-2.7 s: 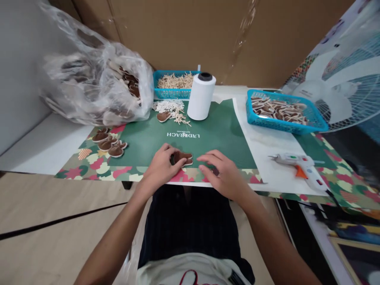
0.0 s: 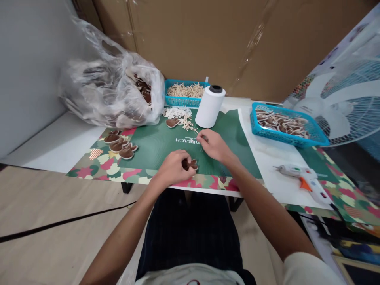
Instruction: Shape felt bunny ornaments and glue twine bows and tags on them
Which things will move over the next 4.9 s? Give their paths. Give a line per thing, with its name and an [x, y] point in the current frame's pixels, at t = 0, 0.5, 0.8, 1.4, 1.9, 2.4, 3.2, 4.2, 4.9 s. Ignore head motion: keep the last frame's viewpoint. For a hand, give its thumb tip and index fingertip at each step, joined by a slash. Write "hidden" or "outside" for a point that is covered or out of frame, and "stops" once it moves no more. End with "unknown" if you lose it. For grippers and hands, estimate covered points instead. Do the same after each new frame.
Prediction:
brown felt bunny: [189, 164] [208, 147] [208, 148] [206, 143] [209, 146] [209, 144] [209, 142] stops
white thread strand: [198, 135] [208, 136] [210, 135] stops
left hand: [191, 168]/[189, 167] [212, 153]/[207, 150] [214, 156]/[212, 154] [211, 149]/[209, 147] [213, 153]/[213, 150] [214, 149]/[213, 148] [215, 145]/[212, 145] [207, 138]/[208, 138] [214, 143]/[212, 142]
right hand: [198, 138]/[198, 142] [214, 161]/[212, 165] [224, 149]/[217, 152] [216, 155]/[215, 160] [217, 139]/[213, 143] [219, 156]/[217, 163] [216, 154]/[214, 158] [210, 142]/[209, 144] [219, 142]/[217, 146]

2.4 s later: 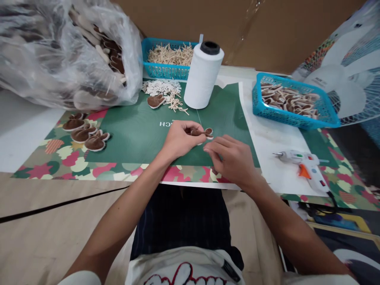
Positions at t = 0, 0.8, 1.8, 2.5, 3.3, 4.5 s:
brown felt bunny: [198, 132] [198, 129] [194, 128] [195, 129] [199, 134] [179, 112]
left hand: [204, 138]/[203, 136] [206, 133]/[202, 132] [195, 124]/[196, 124] [204, 130]/[202, 128] [204, 134]/[200, 131] [185, 106]/[173, 105]
right hand: [210, 146]/[207, 154] [206, 143]/[204, 149] [199, 129]/[198, 132] [211, 128]/[208, 133] [197, 105]/[204, 117] [223, 110]/[230, 89]

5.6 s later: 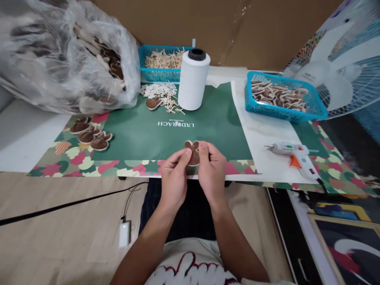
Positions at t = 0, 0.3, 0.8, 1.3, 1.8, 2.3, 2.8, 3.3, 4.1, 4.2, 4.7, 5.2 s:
brown felt bunny: [192, 154] [193, 154] [192, 157] [189, 160] [173, 153] [117, 146] [113, 141] stops
brown felt bunny: [153, 103] [153, 103] [153, 103] [153, 103] [153, 103] [153, 103] [152, 112] [160, 142] [167, 142] stops
left hand: [192, 150]/[193, 148] [177, 146]/[193, 147] [189, 149]/[191, 149] [189, 152]/[189, 153] [164, 153]/[171, 149] [118, 146]/[115, 144] [133, 168]/[129, 152] [147, 160]/[151, 143] [174, 149]/[172, 140] [175, 150]/[171, 141] [174, 148]/[173, 139] [174, 147]/[173, 145]
right hand: [202, 143]/[192, 150] [199, 148]/[193, 147] [199, 146]/[191, 148] [195, 148]/[189, 151] [180, 151]/[176, 149] [158, 144]/[157, 141] [142, 113]/[141, 116] [171, 151]/[164, 141] [178, 148]/[173, 145] [178, 150]/[172, 146] [180, 149]/[172, 144] [180, 146]/[174, 142]

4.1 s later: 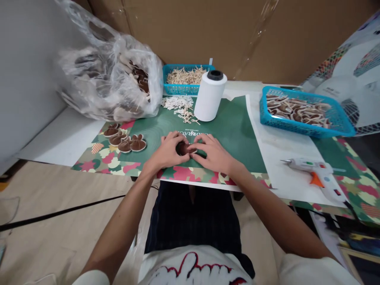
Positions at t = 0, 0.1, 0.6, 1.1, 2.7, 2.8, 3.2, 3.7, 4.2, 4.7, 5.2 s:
brown felt bunny: [183, 148] [184, 148] [186, 149] [186, 148] [186, 149] [187, 149] [194, 162] [212, 194] [208, 189] [210, 186] [206, 188]
white thread strand: hidden hidden hidden hidden hidden hidden [206, 152] [212, 167] [209, 159] [213, 163] [209, 163]
left hand: [189, 155]/[188, 147] [190, 156]/[187, 147] [190, 154]/[189, 146] [189, 153]/[189, 151] [185, 152]/[184, 152] [185, 152]/[184, 152] [196, 168]/[196, 166] [217, 204]/[217, 202] [217, 201]/[214, 197] [220, 197]/[218, 191] [214, 199]/[212, 194]
right hand: [193, 154]/[188, 151] [193, 156]/[188, 151] [195, 156]/[188, 150] [196, 153]/[190, 149] [252, 46]/[256, 57] unknown

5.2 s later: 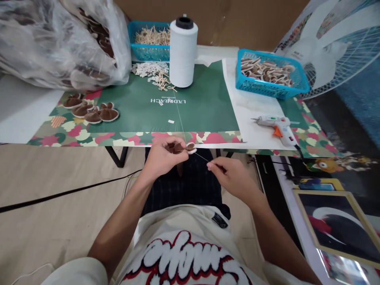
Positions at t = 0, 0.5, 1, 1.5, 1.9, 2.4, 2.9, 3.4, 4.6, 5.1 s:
brown felt bunny: [180, 148] [185, 144] [190, 148] [190, 152] [194, 147] [184, 144] [186, 146] [187, 142] stops
white thread strand: [182, 125] [186, 123] [187, 120] [185, 119] [187, 119] [182, 119] [182, 117] stops
left hand: [187, 154]/[185, 151] [193, 150]/[190, 146] [203, 158]/[197, 154] [201, 160]/[197, 156] [205, 155]/[200, 152] [190, 150]/[187, 146] [194, 153]/[192, 148] [195, 146]/[192, 142] [198, 149]/[196, 146] [197, 144]/[194, 140]
right hand: [210, 160]/[212, 170] [222, 187]/[215, 204] [206, 162]/[194, 168] [208, 152]/[197, 157] [215, 161]/[210, 167] [195, 146]/[195, 153] [197, 134]/[194, 141] [198, 154]/[195, 161] [202, 137]/[199, 146] [199, 150]/[197, 157]

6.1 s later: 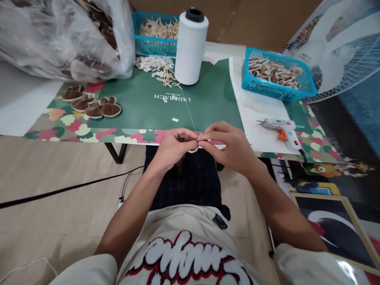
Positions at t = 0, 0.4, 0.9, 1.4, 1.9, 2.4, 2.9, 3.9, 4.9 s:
brown felt bunny: [192, 144] [193, 141] [191, 141] [189, 136] [189, 115] [179, 110] [169, 105] [190, 145] [188, 151]
white thread strand: [191, 114] [190, 112] [188, 110] [184, 96] [188, 92] hidden hidden hidden hidden
left hand: [202, 145]/[198, 139] [206, 148]/[201, 139] [203, 144]/[198, 133] [196, 137]/[182, 126] [190, 112]/[178, 110] [195, 103]/[181, 109] [174, 97]/[156, 106] [186, 136]/[189, 139] [196, 152]/[195, 141]
right hand: [201, 141]/[199, 142] [199, 137]/[201, 143] [202, 128]/[200, 133] [181, 103]/[182, 112] [194, 103]/[192, 109] unknown

